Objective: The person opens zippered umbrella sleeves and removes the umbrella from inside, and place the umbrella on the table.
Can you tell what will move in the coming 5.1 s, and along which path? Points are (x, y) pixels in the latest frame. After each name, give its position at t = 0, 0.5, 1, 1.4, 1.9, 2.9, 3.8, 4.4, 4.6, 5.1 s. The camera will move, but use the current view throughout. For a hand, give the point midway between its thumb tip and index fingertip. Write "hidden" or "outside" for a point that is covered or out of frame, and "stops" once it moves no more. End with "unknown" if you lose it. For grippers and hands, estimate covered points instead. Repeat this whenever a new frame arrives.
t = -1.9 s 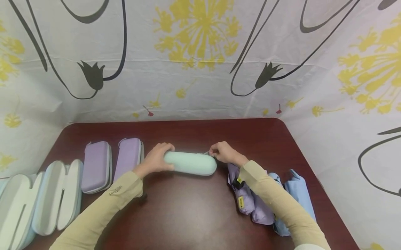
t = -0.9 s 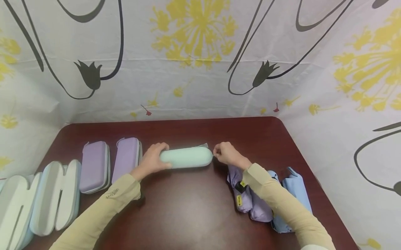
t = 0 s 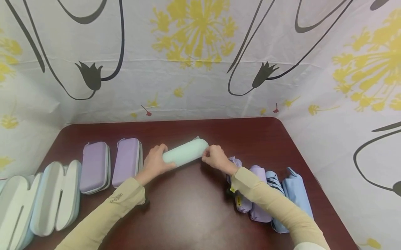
mint green zippered umbrella case: (185, 153) (185, 154) (184, 157) (185, 160) (185, 162) (185, 168) (189, 164) stops
left hand: (174, 158) (176, 162) (178, 165) (180, 146) (193, 147) (182, 152) stops
right hand: (208, 158) (201, 159) (200, 159) (203, 161) (204, 161) (202, 165) (215, 167) (216, 167) (217, 167) (221, 170)

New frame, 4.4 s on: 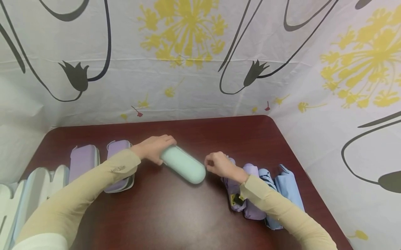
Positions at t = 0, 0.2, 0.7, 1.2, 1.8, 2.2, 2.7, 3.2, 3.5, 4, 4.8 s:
left hand: (172, 154) (173, 155) (173, 155) (172, 157) (170, 160) (170, 161) (170, 161) (170, 162) (169, 162) (168, 162) (163, 154)
right hand: (210, 166) (210, 166) (215, 170) (215, 172) (212, 170) (207, 171) (199, 172) (189, 175) (184, 176) (182, 167) (202, 167)

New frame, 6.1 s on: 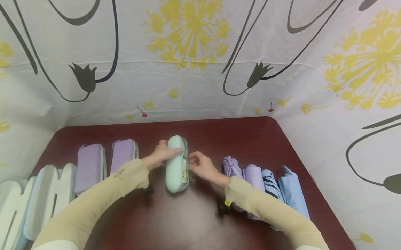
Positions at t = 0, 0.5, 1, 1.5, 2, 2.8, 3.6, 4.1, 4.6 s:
mint green zippered umbrella case: (177, 164) (175, 164) (173, 164) (173, 164) (173, 163) (173, 163) (173, 165) (160, 161) hidden
mint green folded umbrella: (185, 169) (185, 169) (185, 169) (182, 165) (185, 165) (184, 165) (185, 163) (207, 170) hidden
left hand: (178, 147) (177, 153) (171, 151) (170, 151) (172, 150) (173, 151) (170, 152) (158, 147) unknown
right hand: (191, 162) (189, 155) (188, 150) (181, 147) (182, 149) (181, 148) (187, 144) (207, 151) unknown

